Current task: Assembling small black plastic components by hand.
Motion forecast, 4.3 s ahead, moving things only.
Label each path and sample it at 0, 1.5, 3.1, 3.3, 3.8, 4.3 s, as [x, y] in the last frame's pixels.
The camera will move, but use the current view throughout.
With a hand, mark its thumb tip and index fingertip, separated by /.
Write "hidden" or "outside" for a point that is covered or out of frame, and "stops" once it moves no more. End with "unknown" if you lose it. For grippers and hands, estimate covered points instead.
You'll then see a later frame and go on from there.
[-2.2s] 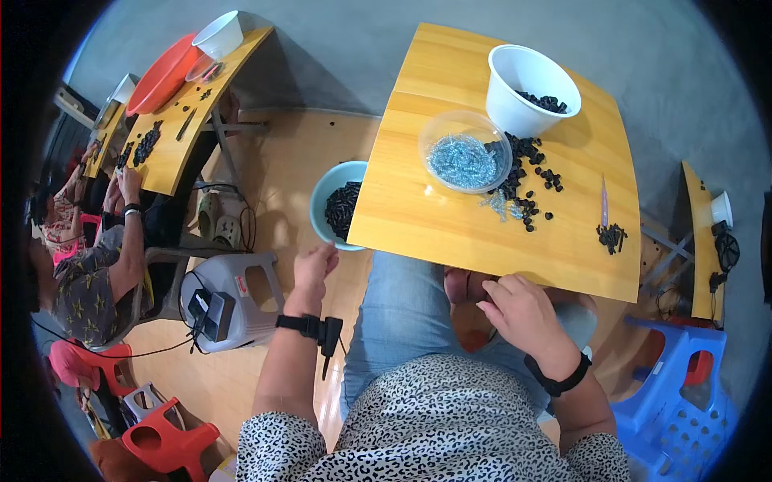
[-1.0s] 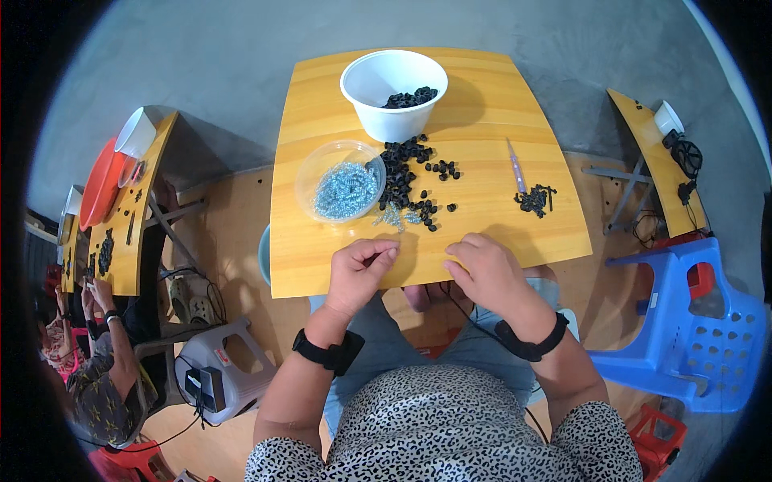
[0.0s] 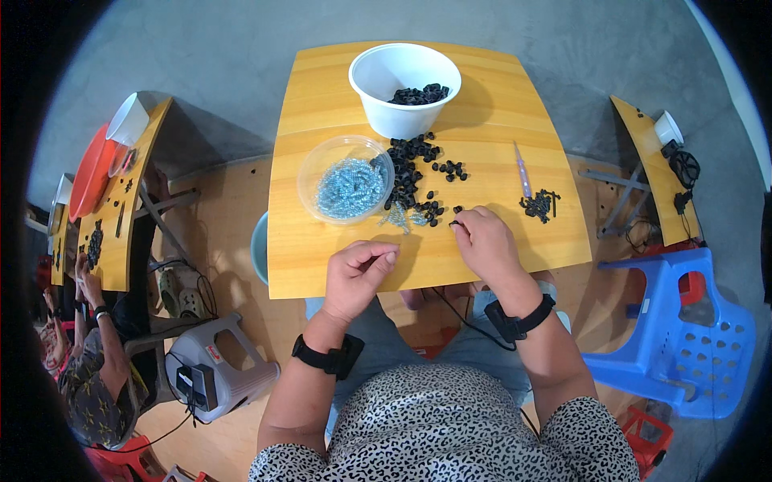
black plastic cap housing: hidden hidden hidden hidden [422, 187] [425, 247]
left hand: [391, 260]/[394, 253] [374, 242]/[380, 236] [382, 255]/[388, 247] [382, 253]/[388, 246] [382, 255]/[388, 246] [404, 251]/[410, 249]
right hand: [456, 230]/[459, 224] [457, 243]/[457, 225] [425, 197]/[423, 187] [408, 190]/[405, 184] [421, 193]/[425, 187] [428, 257]/[429, 246]

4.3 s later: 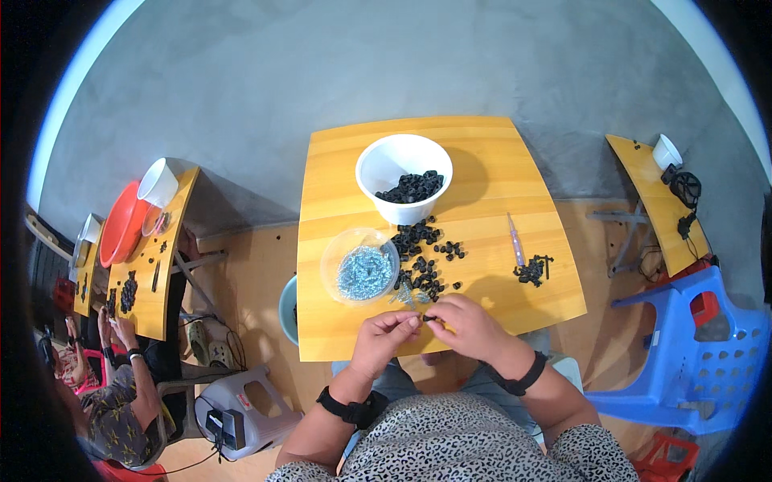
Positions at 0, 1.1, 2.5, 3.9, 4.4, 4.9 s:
black plastic cap housing: [428, 318] [427, 329] [421, 324] [386, 320] stops
left hand: [411, 321]/[417, 319] [420, 337]/[425, 327] [412, 331]/[419, 323] [378, 327]/[388, 320] [382, 326]/[393, 321] unknown
right hand: [431, 327]/[431, 318] [435, 335]/[428, 324] [433, 329]/[430, 321] [428, 312]/[425, 309] [421, 311]/[418, 307] [418, 311]/[419, 308]

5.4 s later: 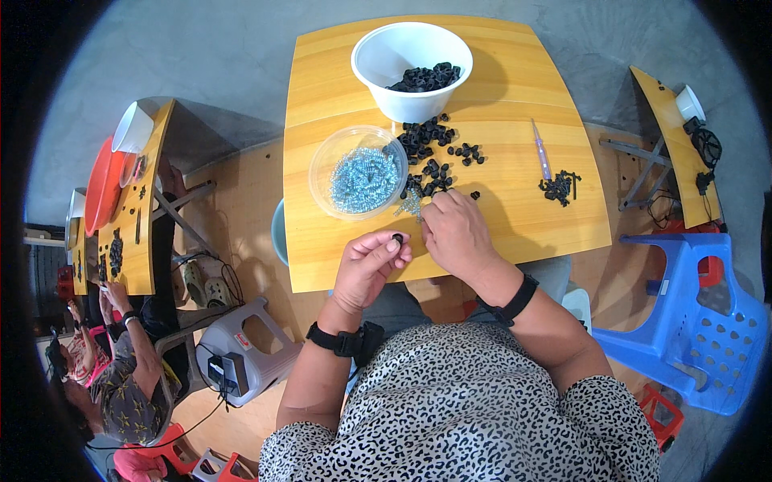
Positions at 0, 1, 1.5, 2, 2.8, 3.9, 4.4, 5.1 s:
black plastic cap housing: [398, 237] [416, 244] [414, 241] [416, 244] [442, 246] [437, 240] [436, 238] [441, 242]
small metal spring: hidden [421, 221] [415, 229] [434, 227] [449, 234] hidden hidden hidden
left hand: [390, 245]/[403, 239] [416, 256]/[419, 243] [415, 253]/[419, 238] [417, 259]/[419, 244] [440, 258]/[443, 243] [440, 253]/[438, 242] [436, 250]/[437, 238] [442, 252]/[446, 239]
right hand: [428, 230]/[430, 225] [429, 223]/[430, 220] [424, 228]/[422, 225] [445, 227]/[445, 224] [461, 236]/[462, 233] [451, 248]/[457, 244] [445, 236]/[447, 235] [451, 239]/[451, 234]

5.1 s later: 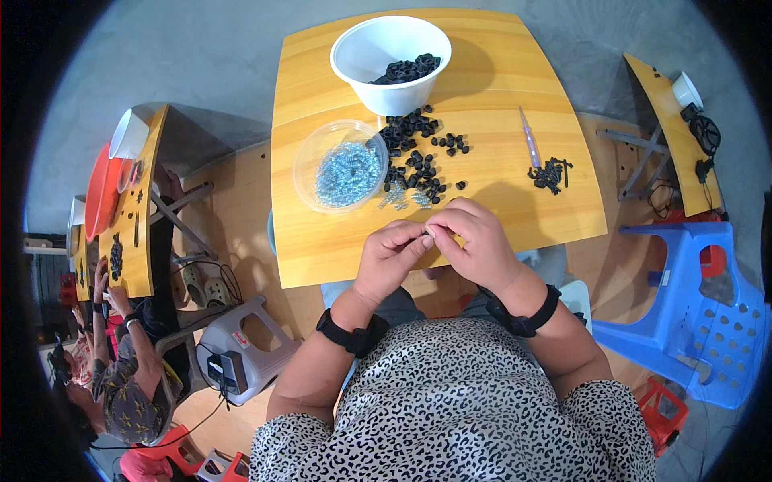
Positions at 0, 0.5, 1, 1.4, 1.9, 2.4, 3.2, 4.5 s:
right hand: [435, 230]/[435, 225] [435, 240]/[429, 220] [428, 249]/[427, 224] [425, 248]/[425, 225] [425, 249]/[426, 225] [422, 249]/[425, 223] [424, 256]/[423, 236] [422, 250]/[421, 222]

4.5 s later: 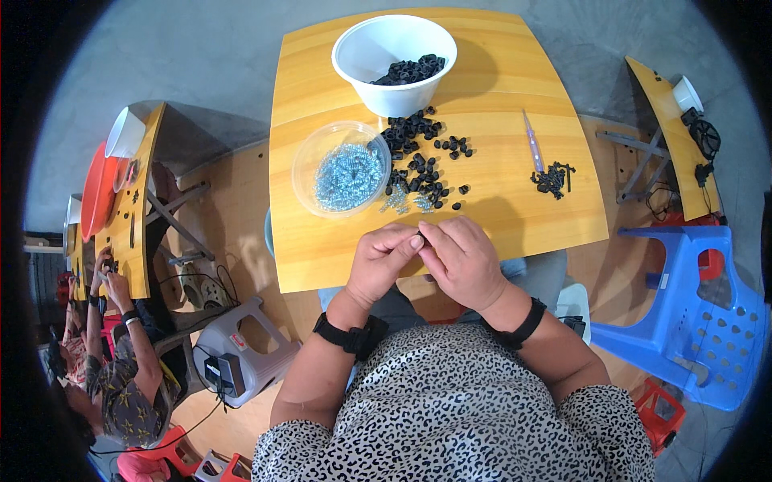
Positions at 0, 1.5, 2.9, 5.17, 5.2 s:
black plastic cap housing: [421, 236] [426, 240] [430, 238] [434, 248] [434, 248]
small black plastic insert: [463, 189] [463, 189] [463, 189] [442, 242] [441, 243]
left hand: [417, 244]/[426, 240] [418, 246]/[427, 245] [425, 251]/[429, 242] [434, 260]/[437, 249] [434, 261]/[437, 250]
right hand: [424, 255]/[424, 227] [430, 258]/[430, 230] [454, 250]/[451, 224] [441, 245]/[440, 237] [441, 246]/[441, 238]

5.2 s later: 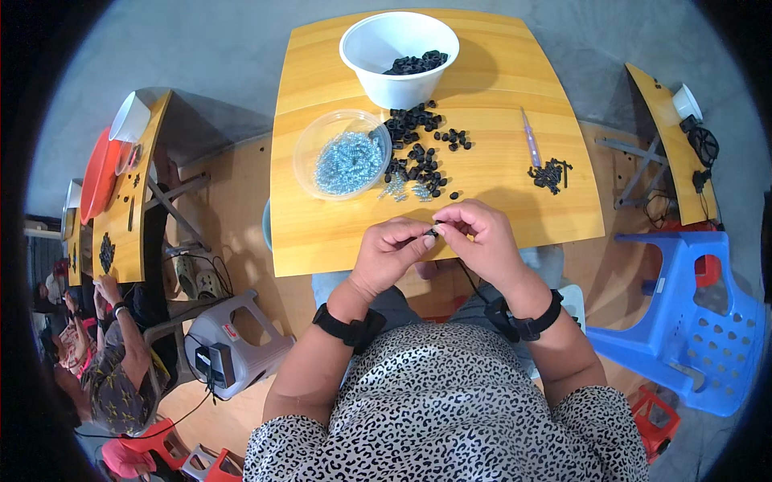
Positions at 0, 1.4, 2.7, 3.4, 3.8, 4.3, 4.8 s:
black plastic cap housing: [431, 233] [425, 226] [411, 229] [397, 215] [397, 214] [399, 215] [410, 222]
small black plastic insert: [438, 224] [436, 224] [464, 169] stops
small metal spring: hidden [428, 216] hidden [420, 200] [420, 200] [419, 209] [418, 219]
left hand: [430, 245]/[433, 235] [424, 238]/[427, 226] [409, 242]/[412, 235] [391, 225]/[398, 217] [390, 224]/[399, 215] [392, 225]/[400, 216] [407, 234]/[410, 224]
right hand: [438, 229]/[438, 222] [436, 234]/[436, 224] [467, 178]/[468, 170] [456, 196]/[461, 188] [431, 213]/[434, 210] [436, 213]/[434, 206] [431, 227]/[434, 223]

